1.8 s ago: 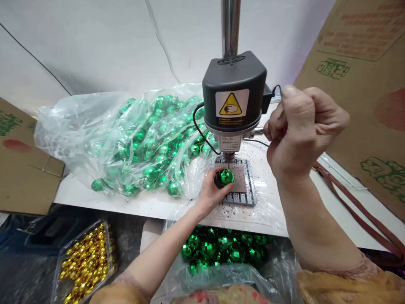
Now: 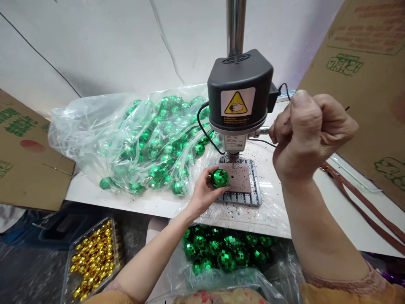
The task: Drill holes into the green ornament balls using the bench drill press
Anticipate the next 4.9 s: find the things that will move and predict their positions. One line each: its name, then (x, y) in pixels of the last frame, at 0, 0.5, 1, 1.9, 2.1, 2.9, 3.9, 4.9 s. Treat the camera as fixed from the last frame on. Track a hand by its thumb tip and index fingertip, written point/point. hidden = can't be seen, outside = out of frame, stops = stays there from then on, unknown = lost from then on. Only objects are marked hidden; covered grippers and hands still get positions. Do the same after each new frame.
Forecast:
drill press lever with red knob: (277, 131) (279, 129) (282, 129) (274, 138) (273, 140) hidden (275, 126) (281, 125)
green faceted ornament ball: (220, 178) (223, 169) (232, 173) (233, 173) (233, 173) (233, 174) hidden hidden
green faceted ornament ball: hidden hidden hidden hidden hidden hidden (201, 146) (226, 169)
left hand: (230, 187)/(219, 169) (226, 172)/(222, 160) (238, 179)/(231, 164) (239, 180)/(233, 164) (238, 180)/(232, 164) (238, 179)/(232, 164) (202, 152)/(204, 144) (228, 172)/(225, 160)
right hand: (297, 95)/(297, 136) (297, 93)/(293, 136) (298, 85)/(294, 132) (288, 131)/(297, 162) (279, 134)/(294, 162) unknown

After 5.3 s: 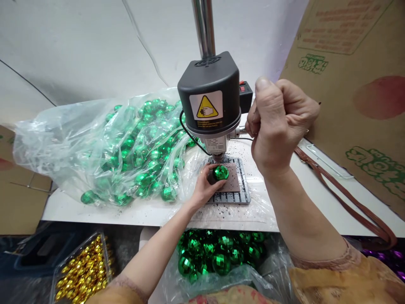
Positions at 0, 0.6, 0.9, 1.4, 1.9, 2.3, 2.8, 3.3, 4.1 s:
drill press lever with red knob: (253, 126) (250, 138) (250, 139) (249, 142) (249, 142) (251, 130) (249, 132) (249, 133) (251, 136)
green faceted ornament ball: hidden hidden hidden hidden hidden hidden hidden (177, 155) (206, 172)
left hand: (225, 179)/(218, 165) (227, 180)/(220, 166) (227, 180)/(220, 166) (227, 180)/(220, 167) (227, 180)/(220, 167) (224, 184)/(216, 172) (201, 234)/(207, 223) (190, 164)/(185, 164) (206, 168)/(203, 162)
right hand: (261, 74)/(266, 122) (262, 113)/(265, 149) (261, 126)/(267, 159) (258, 138)/(271, 165) (254, 152)/(269, 174) (260, 100)/(264, 139) (263, 99)/(264, 137) (261, 106)/(265, 144) (262, 105)/(265, 145)

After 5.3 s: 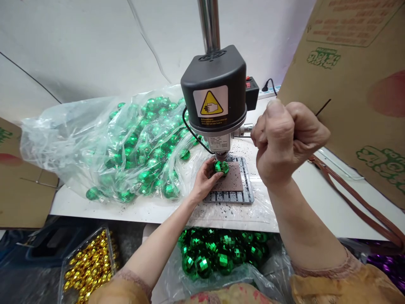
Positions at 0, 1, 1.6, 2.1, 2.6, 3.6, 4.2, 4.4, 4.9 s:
green faceted ornament ball: (221, 168) (224, 171) (225, 173) (225, 173) (225, 173) (214, 240) hidden hidden hidden
left hand: (223, 172)/(216, 158) (231, 179)/(221, 165) (231, 180)/(222, 166) (231, 181)/(222, 166) (231, 180)/(222, 166) (220, 251)/(219, 230) (187, 164)/(196, 161) (190, 157)/(193, 154) (194, 165)/(196, 157)
right hand: (268, 104)/(276, 144) (269, 100)/(273, 142) (268, 113)/(273, 150) (266, 129)/(278, 161) (261, 143)/(274, 168) (272, 83)/(280, 120) (271, 90)/(274, 133) (272, 90)/(274, 133) (272, 86)/(270, 134)

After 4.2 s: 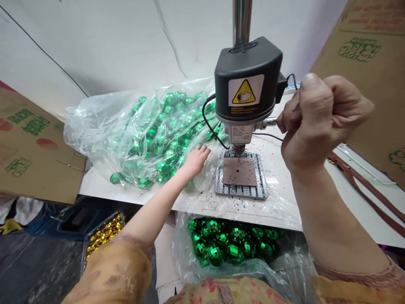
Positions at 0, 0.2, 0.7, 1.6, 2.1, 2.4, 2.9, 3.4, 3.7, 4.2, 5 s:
drill press lever with red knob: (285, 120) (285, 119) (289, 118) (291, 116) (284, 127) (283, 128) (281, 130) (279, 130) (278, 132) (288, 108) (286, 110)
green faceted ornament ball: hidden hidden (214, 158) (239, 166) (239, 166) (239, 166) (239, 166) (239, 166) (239, 166) (234, 167) (213, 171)
left hand: (201, 156)/(209, 154) (203, 151)/(206, 148) (211, 156)/(211, 149) (244, 172)/(236, 159) (245, 172)/(238, 159) (245, 173)/(237, 159) (245, 173)/(237, 159) (245, 173)/(237, 159) (245, 172)/(237, 159) (241, 172)/(232, 159) (228, 177)/(210, 165)
right hand: (307, 77)/(304, 121) (307, 77)/(304, 121) (310, 72)/(299, 122) (313, 67)/(304, 118) (302, 100)/(300, 140) (301, 112)/(300, 146) (294, 128)/(299, 157) (286, 138)/(299, 163) (283, 145)/(295, 166) (299, 53)/(301, 102) (309, 55)/(304, 107)

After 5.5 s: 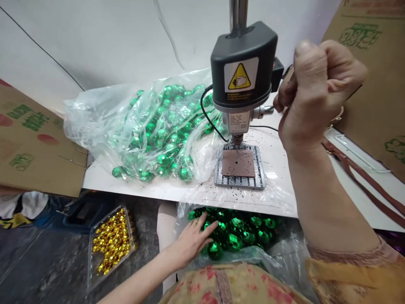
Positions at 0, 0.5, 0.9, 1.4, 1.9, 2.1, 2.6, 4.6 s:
drill press lever with red knob: (283, 95) (281, 94) (279, 92) (279, 93) (280, 98) (283, 95) (285, 94) (275, 106)
green faceted ornament ball: hidden hidden hidden (206, 146) (220, 158) (224, 156) (232, 155) (235, 158)
left hand: (209, 239)/(218, 221) (203, 142)/(210, 140) unknown
right hand: (299, 38)/(299, 86) (298, 45)/(291, 94) (295, 49)/(290, 96) (298, 50)/(291, 97) (301, 51)/(290, 99) (300, 49)/(292, 99) (300, 42)/(297, 100) (294, 78)/(299, 120)

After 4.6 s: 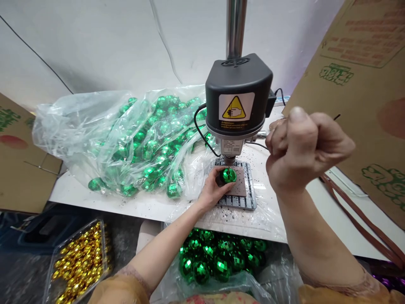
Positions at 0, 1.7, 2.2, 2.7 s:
drill press lever with red knob: (272, 142) hidden (269, 111) (282, 115)
left hand: (235, 182)/(227, 169) (160, 297)/(167, 299) outside/(174, 298) outside

